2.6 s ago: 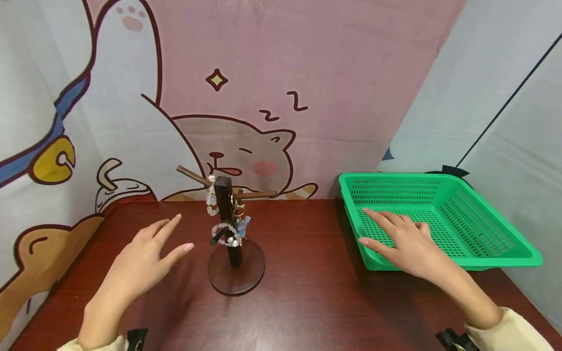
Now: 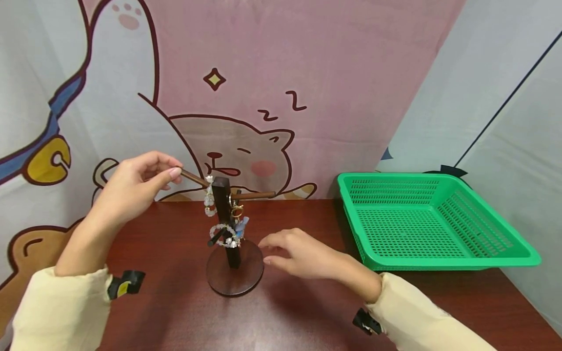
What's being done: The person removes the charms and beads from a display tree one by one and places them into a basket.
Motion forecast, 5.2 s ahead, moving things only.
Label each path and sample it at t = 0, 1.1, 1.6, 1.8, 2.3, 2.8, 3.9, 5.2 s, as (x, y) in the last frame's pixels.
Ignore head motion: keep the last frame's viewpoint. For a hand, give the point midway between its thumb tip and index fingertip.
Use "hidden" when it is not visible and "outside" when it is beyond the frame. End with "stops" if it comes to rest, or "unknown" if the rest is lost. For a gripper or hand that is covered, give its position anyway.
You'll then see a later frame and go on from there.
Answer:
pale bead bracelet with silver charm: (223, 235) (223, 235) (222, 235) (222, 235) (217, 241) (212, 246) (226, 255) (314, 234)
right hand: (267, 255) (240, 239) (238, 239) (237, 239) (236, 243) (233, 249) (248, 255) (335, 235)

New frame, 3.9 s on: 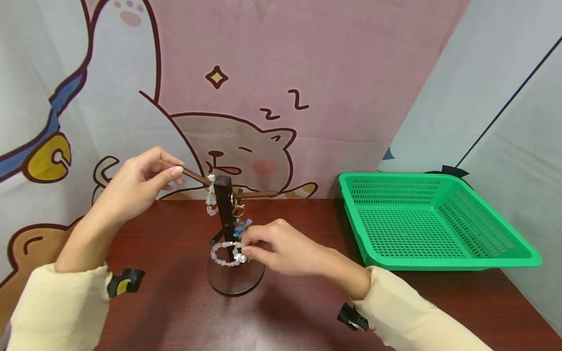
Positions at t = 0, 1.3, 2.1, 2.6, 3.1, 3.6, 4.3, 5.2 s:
pale bead bracelet with silver charm: (227, 253) (315, 234) (377, 230) (387, 242) (384, 243) stops
right hand: (250, 254) (336, 235) (400, 233) (411, 245) (411, 241) (392, 228) (351, 231) (304, 230)

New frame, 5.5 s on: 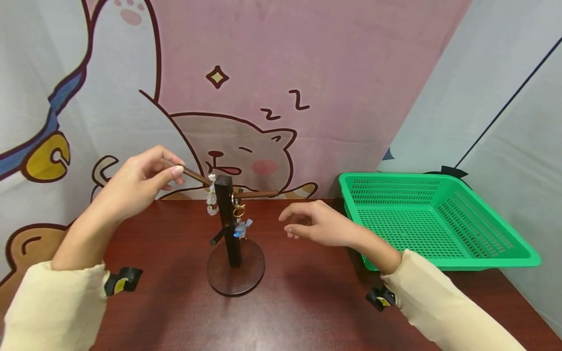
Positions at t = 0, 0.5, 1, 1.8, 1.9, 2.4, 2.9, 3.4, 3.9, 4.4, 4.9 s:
gold keychain with blue charm: (240, 214) (240, 214) (240, 214) (238, 216) (239, 216) (240, 216) (250, 216) (258, 216) (267, 215) (276, 216) (282, 215)
right hand: (289, 229) (268, 225) (254, 218) (250, 218) (250, 219) (255, 221) (264, 221) (272, 219) (282, 219) (291, 219) (297, 218)

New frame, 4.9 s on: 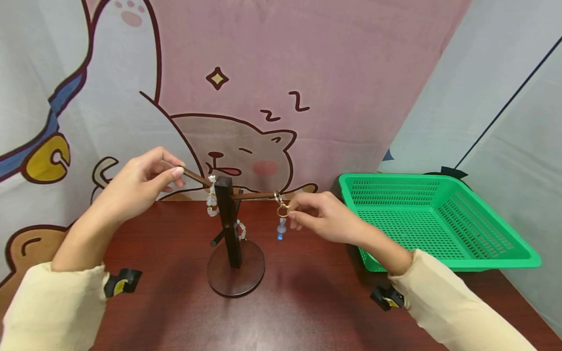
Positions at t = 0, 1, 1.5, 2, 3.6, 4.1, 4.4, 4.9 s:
gold keychain with blue charm: (282, 215) (295, 220) (312, 221) (335, 220) hidden hidden hidden hidden
right hand: (297, 219) (309, 221) (326, 222) (349, 223) (403, 247) (404, 242) (394, 235) (360, 227)

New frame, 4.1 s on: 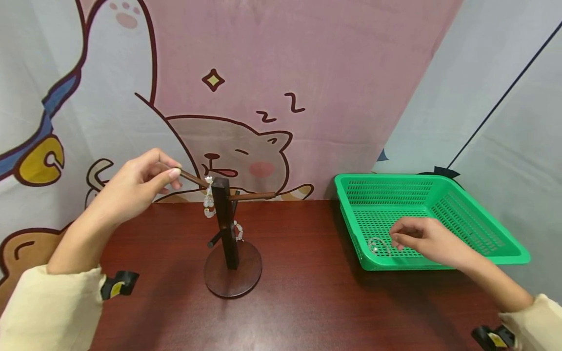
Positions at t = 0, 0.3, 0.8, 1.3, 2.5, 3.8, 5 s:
right hand: (399, 240) (389, 234) (355, 227) (319, 222) (278, 202) (279, 203) (285, 215)

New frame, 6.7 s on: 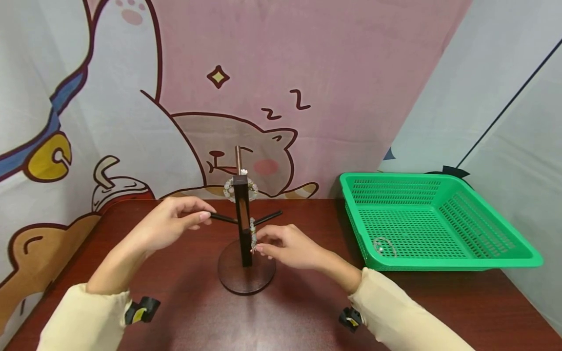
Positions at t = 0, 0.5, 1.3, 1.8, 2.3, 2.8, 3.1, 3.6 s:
white and gray bead bracelet: (253, 235) (252, 234) (254, 234) (258, 234) (261, 230) (265, 228) (268, 227) (273, 223)
right hand: (261, 248) (259, 247) (263, 245) (269, 241) (276, 238) (282, 235) (285, 233) (291, 230)

